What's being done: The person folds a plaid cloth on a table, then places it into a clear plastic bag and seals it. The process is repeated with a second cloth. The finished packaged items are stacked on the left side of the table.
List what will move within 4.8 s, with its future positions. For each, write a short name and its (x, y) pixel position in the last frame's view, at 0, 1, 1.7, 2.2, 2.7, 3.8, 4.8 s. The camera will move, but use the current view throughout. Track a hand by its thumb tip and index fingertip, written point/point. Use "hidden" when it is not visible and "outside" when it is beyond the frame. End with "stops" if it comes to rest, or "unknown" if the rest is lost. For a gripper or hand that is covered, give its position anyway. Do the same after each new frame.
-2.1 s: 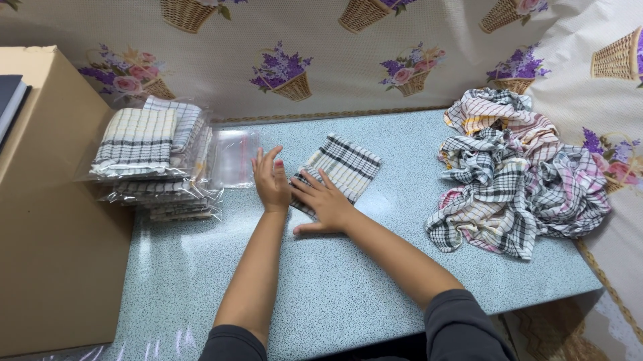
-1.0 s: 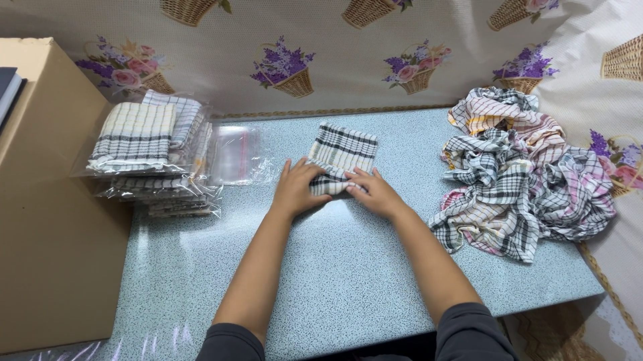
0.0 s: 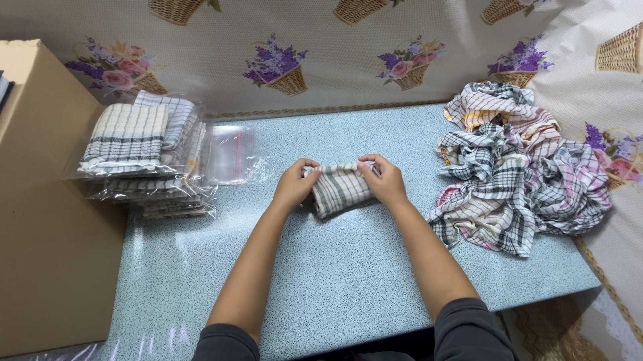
left hand: (321, 174)/(321, 168) (318, 184)/(315, 181) (311, 182)/(307, 179) (311, 180)/(307, 178) (309, 178)/(307, 178) (339, 191)/(333, 171) (343, 209)/(315, 168)
right hand: (358, 170)/(357, 163) (363, 168)/(365, 168) (362, 165)/(364, 162) (357, 161)/(359, 159) (354, 160)/(357, 158) (358, 160)/(358, 154) (326, 187)/(337, 160)

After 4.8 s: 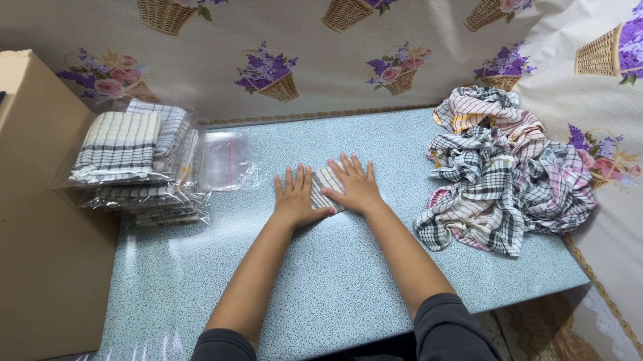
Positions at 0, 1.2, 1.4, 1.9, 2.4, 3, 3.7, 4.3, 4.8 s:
folded cream and black plaid cloth: (327, 189) (344, 174) (345, 173) (338, 174) (336, 188) (335, 192) (337, 180) (348, 158) (348, 158)
left hand: (337, 210)/(309, 171) (298, 176)/(276, 156) (287, 171)/(265, 156) (273, 160)/(250, 150) (271, 158)/(249, 150) (275, 160)/(251, 153) (244, 167)/(229, 154) (244, 168)/(237, 160) (233, 164)/(232, 161)
right hand: (320, 189)/(330, 162) (318, 200)/(333, 162) (313, 194)/(318, 168) (313, 192)/(310, 177) (352, 148)/(350, 149) (302, 191)/(323, 172) (300, 184)/(313, 159) (287, 147)/(288, 145) (256, 154)/(256, 153)

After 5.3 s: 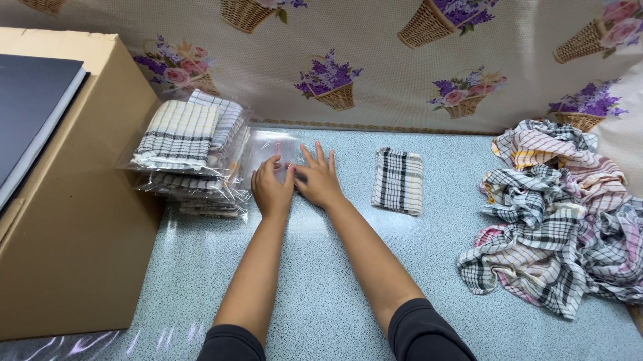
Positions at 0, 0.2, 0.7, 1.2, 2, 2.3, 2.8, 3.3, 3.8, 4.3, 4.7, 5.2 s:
clear plastic bag: hidden hidden hidden hidden hidden hidden hidden (280, 157) (284, 161) (318, 157) (351, 140) (364, 135)
left hand: (291, 169)/(280, 160) (286, 170)/(282, 161) (286, 167)/(282, 160) (285, 167)/(282, 160) (284, 166)/(281, 159) (285, 166)/(282, 160) (284, 167)/(282, 160) (283, 166)/(281, 160) (281, 166)/(281, 161) (283, 166)/(282, 162) (336, 180)/(316, 159) (327, 165)/(328, 165)
right hand: (291, 176)/(289, 166) (290, 179)/(291, 167) (290, 177)/(292, 171) (289, 176)/(294, 168) (289, 180)/(293, 182) (289, 177)/(294, 177) (288, 178)/(292, 177) (290, 172)/(291, 175) (300, 166)/(303, 171) (352, 143)/(347, 146) (385, 122)/(378, 127) (389, 122)/(385, 124)

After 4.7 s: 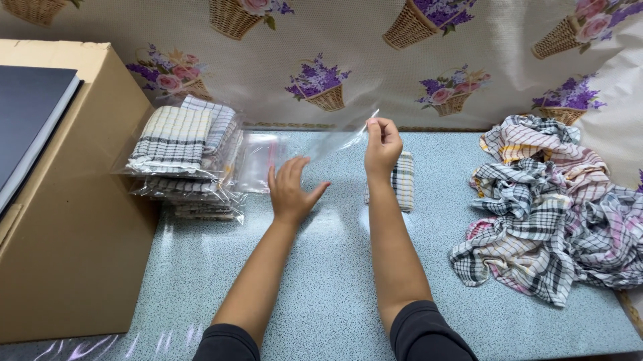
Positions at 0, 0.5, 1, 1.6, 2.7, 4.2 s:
clear plastic bag: (340, 139) (352, 134) (350, 144) (333, 158) (320, 156) (317, 154)
left hand: (327, 179)/(307, 159) (318, 164)/(319, 165) (334, 178)/(334, 176) (313, 181)/(309, 166) (284, 161)/(279, 153) (335, 197)/(309, 150)
right hand: (372, 120)/(366, 125) (374, 119)/(371, 122) (359, 166)/(377, 116) (363, 157)/(363, 153) (353, 157)/(354, 158) (362, 137)/(329, 136)

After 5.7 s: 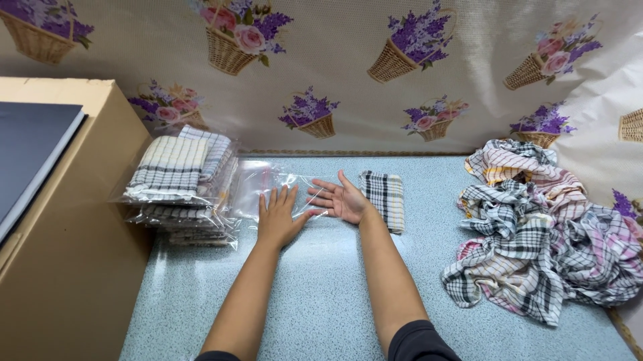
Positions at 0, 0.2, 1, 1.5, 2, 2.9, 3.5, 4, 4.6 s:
folded cream and black plaid cloth: (383, 202) (383, 202) (383, 202) (383, 202) (386, 199) (381, 198) (369, 209) (361, 221) (355, 230)
clear plastic bag: (301, 197) (302, 197) (300, 195) (307, 196) (310, 199) (312, 199) (308, 202) (302, 208) (297, 209)
left hand: (316, 210)/(297, 188) (315, 210)/(298, 190) (316, 209)/(300, 191) (315, 204)/(301, 189) (320, 211)/(301, 189) (312, 213)/(303, 210) (311, 210)/(304, 207) (318, 211)/(305, 203) (322, 218)/(316, 202)
right hand: (341, 168)/(311, 183) (340, 169)/(311, 182) (337, 171)/(313, 181) (323, 177)/(321, 182) (352, 197)/(372, 183) (369, 196)/(361, 185) (355, 214)/(343, 203) (341, 214)/(337, 214) (327, 234)/(335, 204)

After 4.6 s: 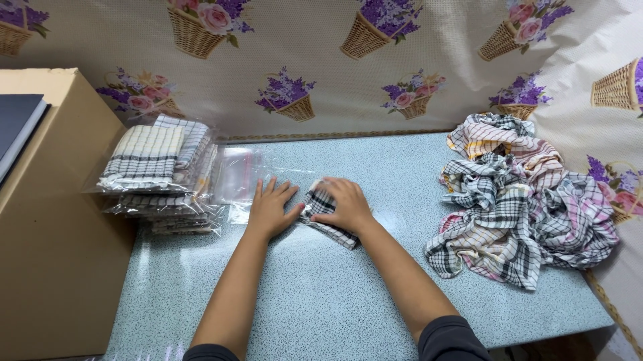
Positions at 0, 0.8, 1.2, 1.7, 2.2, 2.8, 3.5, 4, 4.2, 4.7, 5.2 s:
folded cream and black plaid cloth: (334, 213) (334, 219) (337, 225) (338, 223) (333, 214) (329, 203) (325, 200) (326, 201) (324, 199) (325, 206) (323, 209)
clear plastic bag: (279, 197) (277, 194) (281, 194) (283, 198) (282, 193) (292, 190) (288, 188) (289, 188) (283, 186) (277, 185) (285, 186)
left hand: (304, 204)/(298, 188) (308, 216)/(306, 192) (314, 220)/(313, 194) (318, 218)/(315, 191) (310, 202)/(309, 186) (312, 199)/(315, 183) (338, 225)/(339, 221) (333, 208)/(328, 192) (322, 208)/(305, 183) (311, 210)/(310, 187) (305, 213)/(308, 186)
right hand: (309, 219)/(317, 189) (316, 206)/(321, 199) (324, 199)/(329, 196) (324, 200)/(330, 192) (319, 203)/(319, 194) (356, 187)/(350, 184) (359, 191)/(359, 188) (365, 177)/(359, 174) (332, 190)/(326, 180) (316, 210)/(316, 201) (313, 218)/(314, 213)

